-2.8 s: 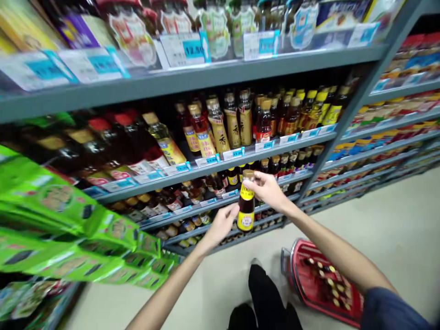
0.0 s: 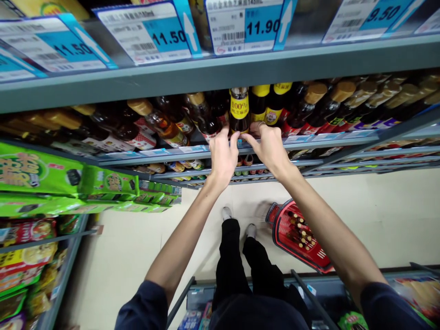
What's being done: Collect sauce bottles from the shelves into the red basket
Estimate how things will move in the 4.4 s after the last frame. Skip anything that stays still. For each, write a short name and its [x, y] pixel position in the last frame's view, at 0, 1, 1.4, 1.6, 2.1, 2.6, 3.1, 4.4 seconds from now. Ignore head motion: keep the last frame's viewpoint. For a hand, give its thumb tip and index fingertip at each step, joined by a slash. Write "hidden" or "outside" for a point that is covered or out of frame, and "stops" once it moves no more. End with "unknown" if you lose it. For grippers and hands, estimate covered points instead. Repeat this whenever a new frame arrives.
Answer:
left hand: [240, 129]/[238, 126] [220, 148]/[221, 140] [230, 144]/[225, 132] [242, 145]/[234, 133] [244, 155]/[230, 135] [243, 155]/[230, 134] [240, 162]/[237, 152] [239, 154]/[231, 148]
right hand: [240, 135]/[242, 128] [237, 144]/[233, 140] [245, 138]/[244, 131] [241, 138]/[243, 132] [241, 137]/[243, 130] [241, 136]/[244, 131] [270, 138]/[270, 132] [264, 153]/[263, 145]

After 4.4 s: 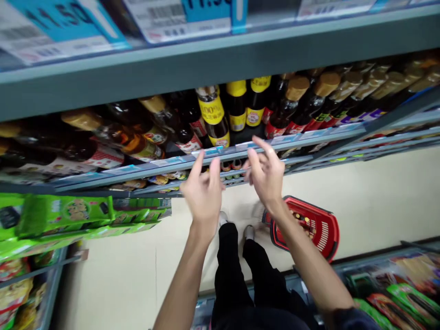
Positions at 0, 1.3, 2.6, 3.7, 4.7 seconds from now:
amber bottle with white and red label: hidden [279, 228] hidden hidden outside
left hand: [217, 166]/[209, 158] [224, 250]/[221, 258] unknown
right hand: [247, 161]/[247, 150] [277, 229]/[278, 230] unknown

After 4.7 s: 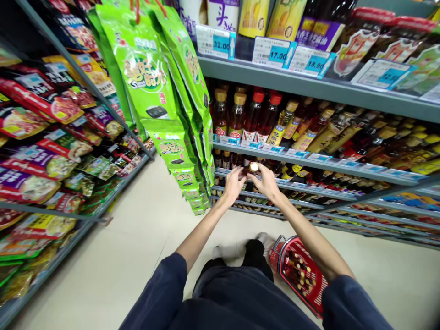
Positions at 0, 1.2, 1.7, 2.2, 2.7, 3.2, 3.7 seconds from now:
left hand: [247, 176]/[247, 168] [243, 169]/[243, 165] [235, 173]/[236, 172] [236, 173]/[237, 173] [235, 173]/[236, 172] [240, 158]/[237, 161] [242, 161]/[238, 159]
right hand: [248, 175]/[250, 164] [246, 165]/[248, 159] [248, 165]/[250, 163] [248, 174]/[247, 174] [248, 174]/[247, 173] [244, 158]/[245, 164] [245, 157]/[248, 156]

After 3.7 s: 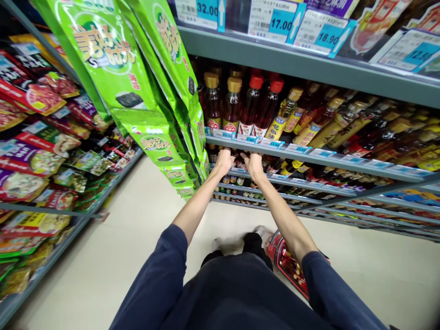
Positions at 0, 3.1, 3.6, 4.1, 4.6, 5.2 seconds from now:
dark red bottle with red label and gold cap: hidden hidden [337, 273] [319, 270] [309, 259] [284, 266]

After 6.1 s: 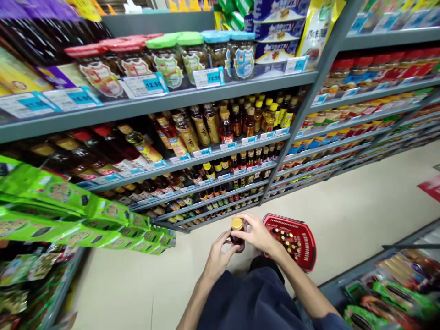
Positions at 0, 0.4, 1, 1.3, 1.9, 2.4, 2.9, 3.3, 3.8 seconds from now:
dark red bottle with red label and gold cap: [237, 236] [247, 211] [229, 175] [233, 169] [242, 159] [247, 158] [247, 165] [244, 166] [240, 168]
left hand: [238, 244]/[237, 231] [249, 220]/[243, 209] [231, 175]/[230, 169] [234, 174]/[233, 166] [244, 165]/[242, 156] [249, 167]/[247, 155] [248, 172]/[246, 164] [246, 174]/[245, 166] [243, 175]/[242, 166]
right hand: [231, 233]/[233, 221] [248, 209]/[243, 200] [235, 175]/[228, 168] [237, 168]/[232, 160] [243, 159]/[242, 147] [248, 157]/[248, 149] [246, 164]/[246, 154] [243, 167]/[242, 156] [240, 167]/[239, 158]

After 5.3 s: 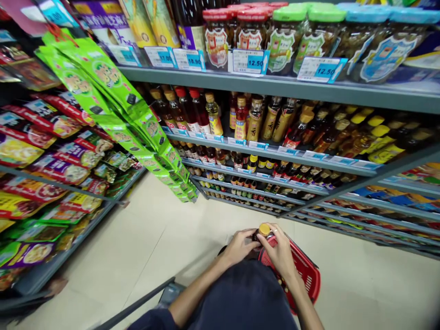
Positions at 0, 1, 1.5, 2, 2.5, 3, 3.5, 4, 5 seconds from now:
dark red bottle with red label and gold cap: [261, 235] [199, 275] [178, 276] [180, 272] [188, 265] [234, 252] [312, 183] [338, 134] [325, 129]
left hand: [261, 244]/[266, 232] [199, 281]/[208, 267] [179, 282]/[189, 267] [180, 276]/[191, 264] [187, 270]/[197, 258] [232, 258]/[240, 249] [305, 192]/[313, 180] [300, 131]/[294, 122] [298, 137]/[295, 130]
right hand: [261, 235]/[262, 226] [197, 273]/[203, 261] [172, 275]/[177, 264] [174, 270]/[179, 258] [182, 264]/[188, 252] [234, 252]/[241, 242] [314, 187]/[318, 177] [332, 132]/[340, 120] [327, 127]/[329, 118]

